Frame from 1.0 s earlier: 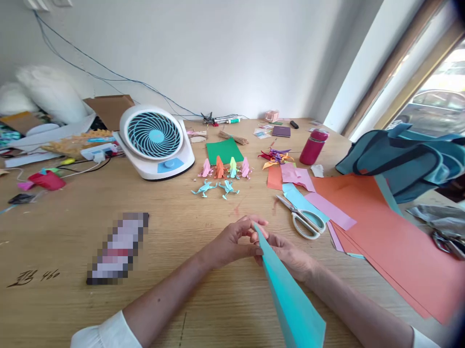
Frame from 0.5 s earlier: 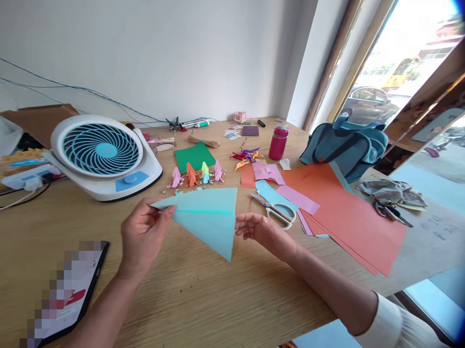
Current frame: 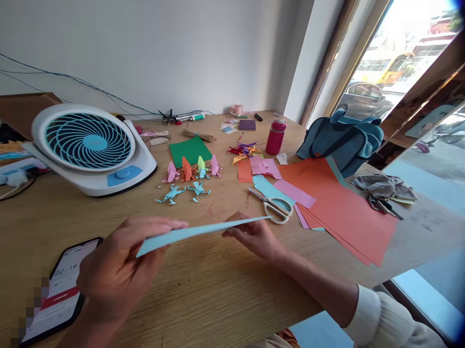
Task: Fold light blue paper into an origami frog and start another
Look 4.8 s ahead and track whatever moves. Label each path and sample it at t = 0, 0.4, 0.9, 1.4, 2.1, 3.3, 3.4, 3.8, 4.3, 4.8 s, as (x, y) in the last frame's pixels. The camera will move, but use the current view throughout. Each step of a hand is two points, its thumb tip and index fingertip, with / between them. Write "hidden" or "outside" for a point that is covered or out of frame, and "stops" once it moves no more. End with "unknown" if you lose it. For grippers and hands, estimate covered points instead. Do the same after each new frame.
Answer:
light blue folded paper: (203, 230) (216, 271) (218, 248) (218, 248) (218, 246) (220, 244) (220, 243) (220, 238) (219, 234) (219, 232)
left hand: (166, 234)/(173, 229) (173, 284)/(195, 274) (195, 277)/(201, 261) (189, 280)/(199, 267) (192, 277)/(196, 270) (200, 274)/(200, 270) (199, 273)/(200, 270) (200, 265)/(201, 267) (199, 255)/(196, 265) (200, 248)/(188, 258)
right hand: (228, 232)/(226, 230) (238, 245)/(221, 239) (236, 280)/(224, 260) (241, 269)/(226, 261) (240, 262)/(225, 262) (240, 262)/(230, 258) (241, 260)/(231, 258) (242, 255)/(234, 256) (239, 244)/(246, 251) (237, 239)/(240, 239)

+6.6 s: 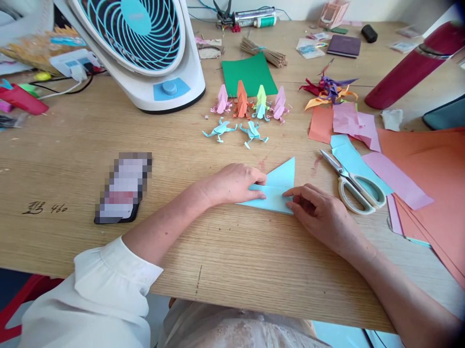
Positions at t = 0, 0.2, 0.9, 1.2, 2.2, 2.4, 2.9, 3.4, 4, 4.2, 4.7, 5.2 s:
right hand: (291, 204)/(286, 199) (291, 203)/(285, 199) (293, 204)/(284, 202) (291, 205)/(280, 203) (288, 202)/(278, 183) (289, 202)/(277, 185) (294, 197)/(278, 189) (289, 203)/(278, 188) (290, 200)/(277, 187) (290, 201)/(277, 186) stops

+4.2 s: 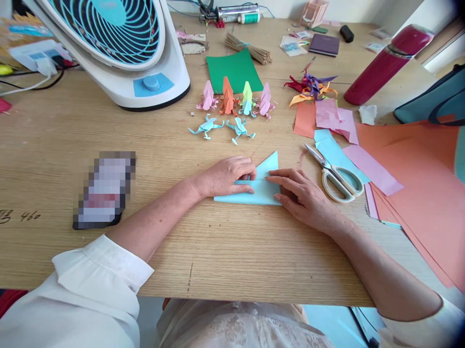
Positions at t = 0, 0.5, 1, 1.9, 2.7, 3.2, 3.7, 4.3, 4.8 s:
light blue folded paper: (261, 187) (261, 187) (261, 187) (260, 187) (259, 181) (255, 181) stops
left hand: (257, 193)/(251, 183) (256, 192)/(251, 183) (256, 192)/(251, 183) (255, 191)/(251, 183) (253, 186)/(250, 182) (244, 192)/(244, 184) (244, 192)/(242, 185) (221, 201)/(226, 185) (220, 200)/(227, 185)
right hand: (277, 194)/(265, 180) (274, 197)/(264, 181) (276, 195)/(265, 178) (274, 199)/(264, 177) (273, 210)/(249, 204) (265, 212)/(241, 201) (260, 213)/(238, 203) stops

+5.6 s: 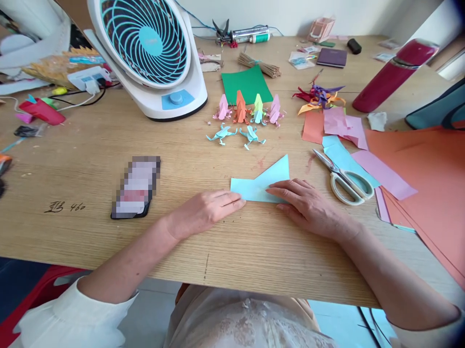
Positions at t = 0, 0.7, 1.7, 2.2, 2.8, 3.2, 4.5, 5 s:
left hand: (230, 207)/(245, 205) (228, 208)/(245, 202) (225, 194)/(244, 198) (229, 201)/(248, 200) (227, 201)/(250, 200) (228, 203)/(250, 200) (243, 214)/(256, 203) (251, 221)/(263, 202)
right hand: (280, 205)/(266, 193) (284, 205)/(269, 195) (264, 177)/(273, 184) (267, 176)/(273, 183) (266, 180)/(272, 184) stops

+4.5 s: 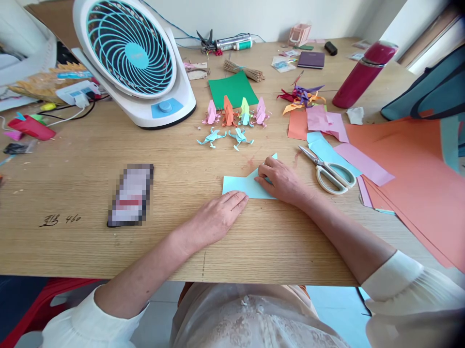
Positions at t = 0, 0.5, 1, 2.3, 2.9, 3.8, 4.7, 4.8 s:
light blue folded paper: (252, 185) (254, 185) (255, 183) (260, 179) (254, 186) (258, 175) stops
left hand: (236, 212)/(249, 200) (244, 218)/(255, 199) (254, 226)/(263, 199) (259, 199)/(268, 186) (235, 183)/(235, 175) (228, 194)/(229, 180) stops
right hand: (257, 178)/(261, 181) (259, 177)/(262, 180) (260, 177)/(263, 179) (262, 178)/(266, 179) (263, 178)/(261, 175) (255, 201)/(238, 200) (256, 204)/(237, 199) (260, 205)/(242, 200)

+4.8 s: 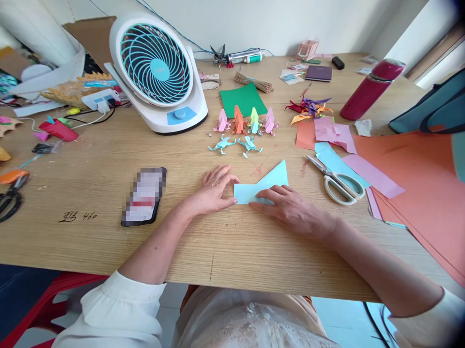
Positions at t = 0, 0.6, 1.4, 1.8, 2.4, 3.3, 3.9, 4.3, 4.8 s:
light blue folded paper: (265, 183) (268, 190) (267, 199) (273, 196) (285, 190) (263, 180) (252, 168) (246, 162) (256, 168)
white-handled scissors: (334, 179) (334, 179) (334, 179) (334, 179) (334, 179) (328, 178) (329, 182) (313, 209) (310, 208)
left hand: (234, 200)/(238, 185) (234, 200)/(237, 185) (250, 210)/(251, 189) (242, 184)/(250, 172) (290, 182)/(285, 180) (270, 147)/(264, 153) (253, 139)/(250, 137) (246, 134)/(243, 133) (256, 141)/(252, 135)
right hand: (268, 211)/(250, 206) (317, 217)/(296, 210) (279, 205)/(276, 188) (289, 194)/(291, 196) (307, 183)/(302, 193) (336, 184)/(338, 183) (328, 192)/(307, 193) (329, 211)/(298, 228) (322, 211)/(297, 229)

